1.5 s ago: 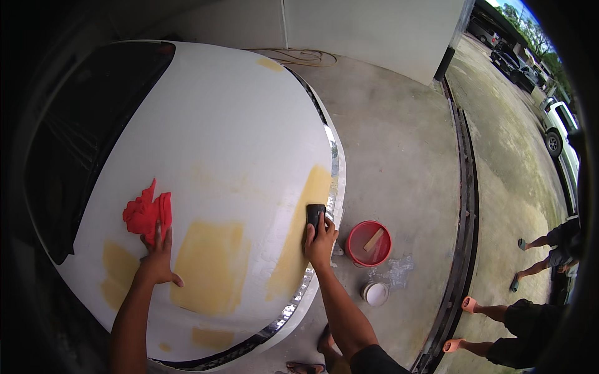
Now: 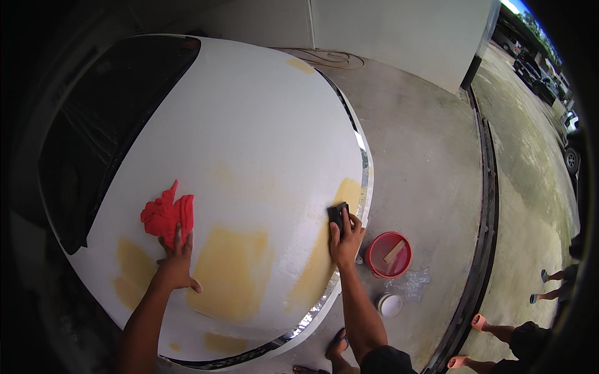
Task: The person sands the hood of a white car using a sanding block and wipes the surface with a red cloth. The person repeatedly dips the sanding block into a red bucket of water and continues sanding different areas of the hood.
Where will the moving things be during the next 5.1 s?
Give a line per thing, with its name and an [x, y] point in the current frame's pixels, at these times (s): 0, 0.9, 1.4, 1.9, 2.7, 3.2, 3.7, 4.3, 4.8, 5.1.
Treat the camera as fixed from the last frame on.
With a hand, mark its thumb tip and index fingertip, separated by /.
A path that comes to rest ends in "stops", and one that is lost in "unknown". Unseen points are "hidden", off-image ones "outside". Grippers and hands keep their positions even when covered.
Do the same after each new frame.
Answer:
black sanding block: [339, 215] [342, 192] [331, 209] [316, 247] [337, 195] [334, 210] [340, 289] [335, 238] [327, 222] [304, 271]
red cloth: [168, 215] [168, 215] [168, 215] [168, 215] [168, 215] [174, 214] [286, 225] [318, 211] [174, 246] [176, 247]
right hand: [327, 234]/[339, 220] [333, 214]/[341, 200] [325, 232]/[331, 216] [320, 253]/[323, 237] [330, 222]/[335, 206] [328, 229]/[335, 214] [328, 297]/[343, 285] [327, 237]/[342, 227] [312, 237]/[324, 224] [299, 262]/[312, 247]

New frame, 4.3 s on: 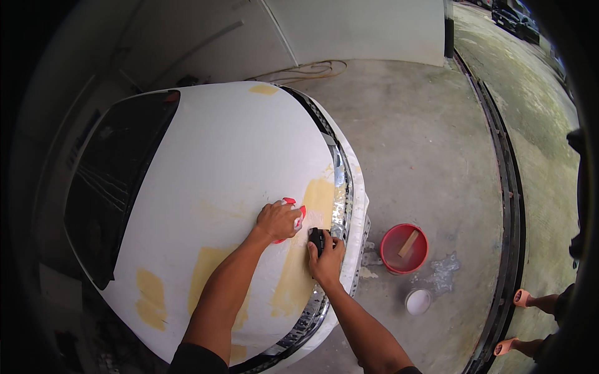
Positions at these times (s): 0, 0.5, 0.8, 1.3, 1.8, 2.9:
black sanding block: [317, 241] [304, 227] [289, 277] [308, 203] [298, 248] [305, 225]
red cloth: [288, 218] [176, 268] stops
left hand: [293, 226]/[294, 217] [199, 294]/[181, 251] stops
right hand: [308, 242]/[323, 229] [291, 244]/[302, 229] [284, 269]/[293, 253] [295, 231]/[305, 217] [292, 248]/[300, 233] [300, 237]/[305, 222]

